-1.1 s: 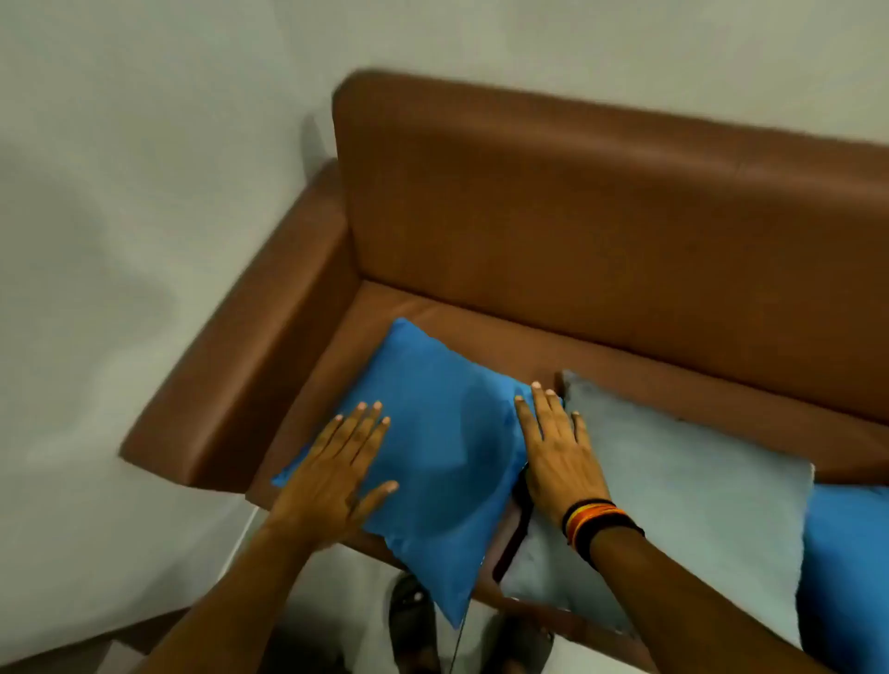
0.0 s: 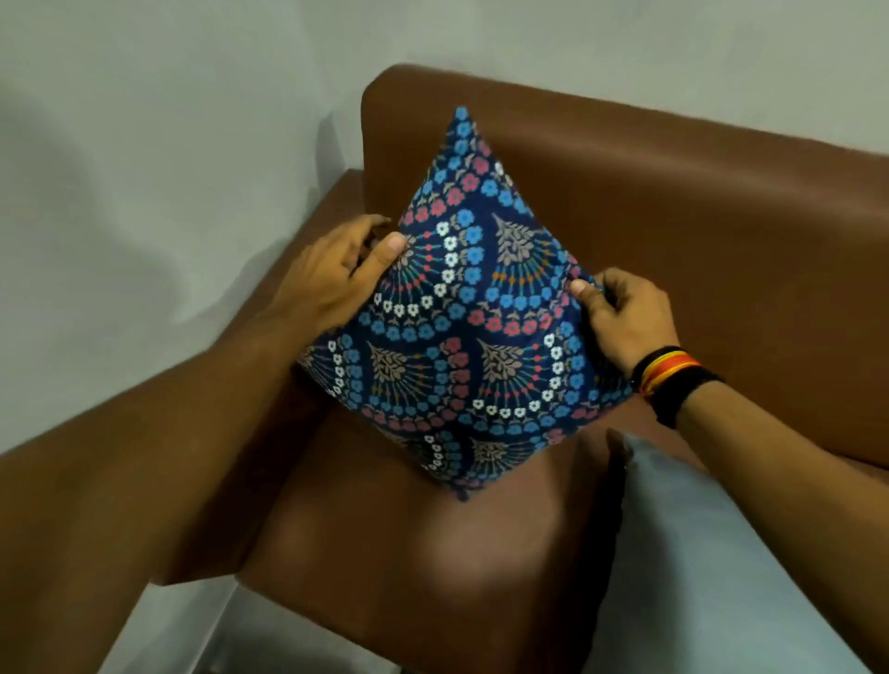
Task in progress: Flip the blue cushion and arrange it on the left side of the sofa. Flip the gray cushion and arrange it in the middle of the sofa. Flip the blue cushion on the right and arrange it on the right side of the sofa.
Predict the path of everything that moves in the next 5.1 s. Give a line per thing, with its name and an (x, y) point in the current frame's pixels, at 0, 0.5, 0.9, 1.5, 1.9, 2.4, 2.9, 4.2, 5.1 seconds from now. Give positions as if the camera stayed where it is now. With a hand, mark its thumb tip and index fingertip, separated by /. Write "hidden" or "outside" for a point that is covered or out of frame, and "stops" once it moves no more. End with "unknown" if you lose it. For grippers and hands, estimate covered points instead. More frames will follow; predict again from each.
blue cushion with fan pattern: (461, 322) (487, 285) (487, 276) (465, 283) (427, 300) stops
gray and cream floral cushion: (722, 584) (722, 584) (722, 584) (722, 584) (722, 584) (682, 616) (754, 495) (833, 379) outside
left hand: (402, 233)/(388, 220) (425, 332)/(369, 236) (416, 290)/(382, 221) (426, 345)/(389, 288) outside/(676, 579) outside/(695, 539) outside/(854, 446) (835, 412)/(772, 316) outside
right hand: (576, 279)/(595, 309) (586, 261)/(582, 283) (600, 275)/(594, 288) (657, 349)/(666, 338) outside outside outside outside outside

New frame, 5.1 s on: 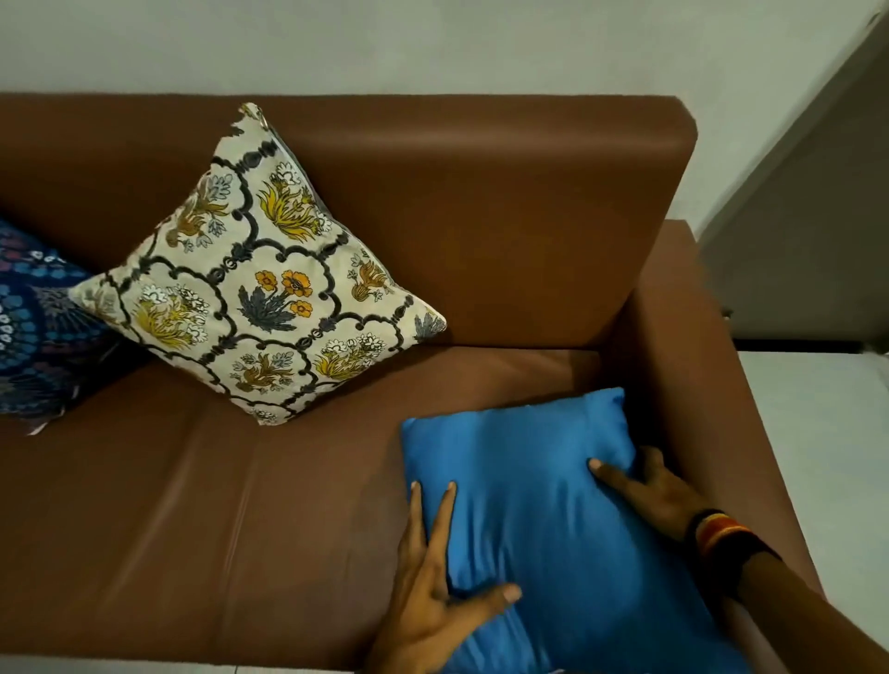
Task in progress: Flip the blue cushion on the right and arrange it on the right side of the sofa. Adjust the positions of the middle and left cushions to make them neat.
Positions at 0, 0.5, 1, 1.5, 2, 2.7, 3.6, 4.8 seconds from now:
blue cushion with fan pattern: (35, 327) (35, 327) (35, 327) (35, 327) (35, 327) (35, 327) (35, 327) (43, 300)
gray and cream floral cushion: (261, 278) (261, 278) (261, 278) (261, 278) (261, 278) (261, 278) (268, 293) (322, 287)
blue cushion with fan pattern: (549, 535) (570, 368) (533, 330) (561, 299) (557, 297) (554, 282) (418, 274) hidden
left hand: (527, 597)/(449, 473) (480, 421)/(482, 319) (487, 349)/(465, 289) (503, 323)/(470, 271) (473, 262)/(445, 196) (471, 346)/(442, 275) (174, 332)/(155, 250) outside
right hand: (592, 462)/(630, 451) (635, 314)/(641, 332) (621, 336)/(625, 321) (642, 256)/(644, 258) (574, 253)/(608, 206) (589, 286)/(616, 233) (250, 280)/(294, 235) outside

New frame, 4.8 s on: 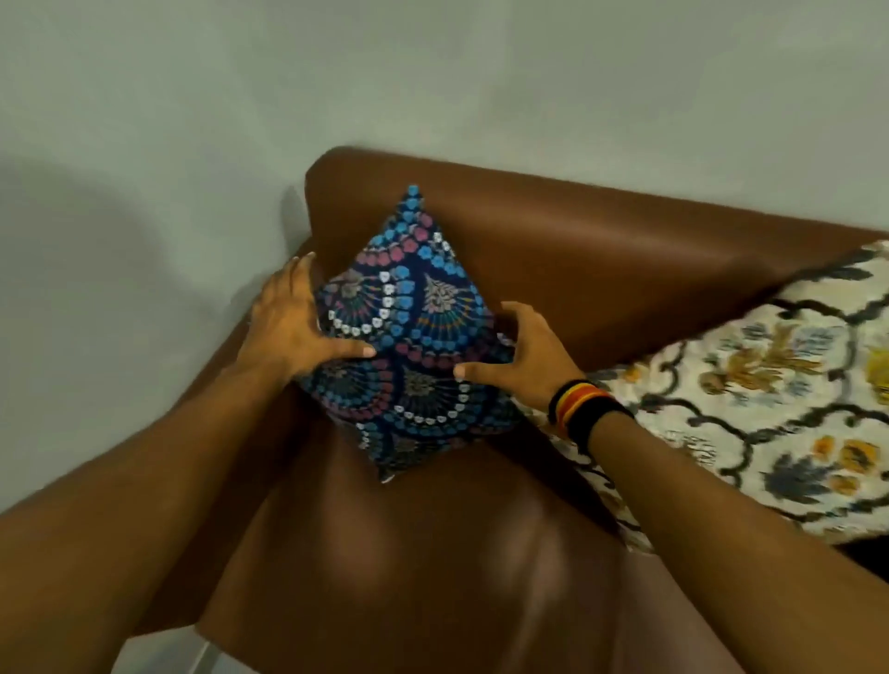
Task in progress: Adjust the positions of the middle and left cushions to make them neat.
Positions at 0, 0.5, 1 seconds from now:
blue cushion with fan pattern: (406, 345) (421, 349) (425, 333)
left hand: (379, 353)/(317, 262) (355, 369)/(342, 281) (368, 341)/(354, 259)
right hand: (453, 371)/(499, 305) (421, 353)/(455, 303) (426, 334)/(459, 298)

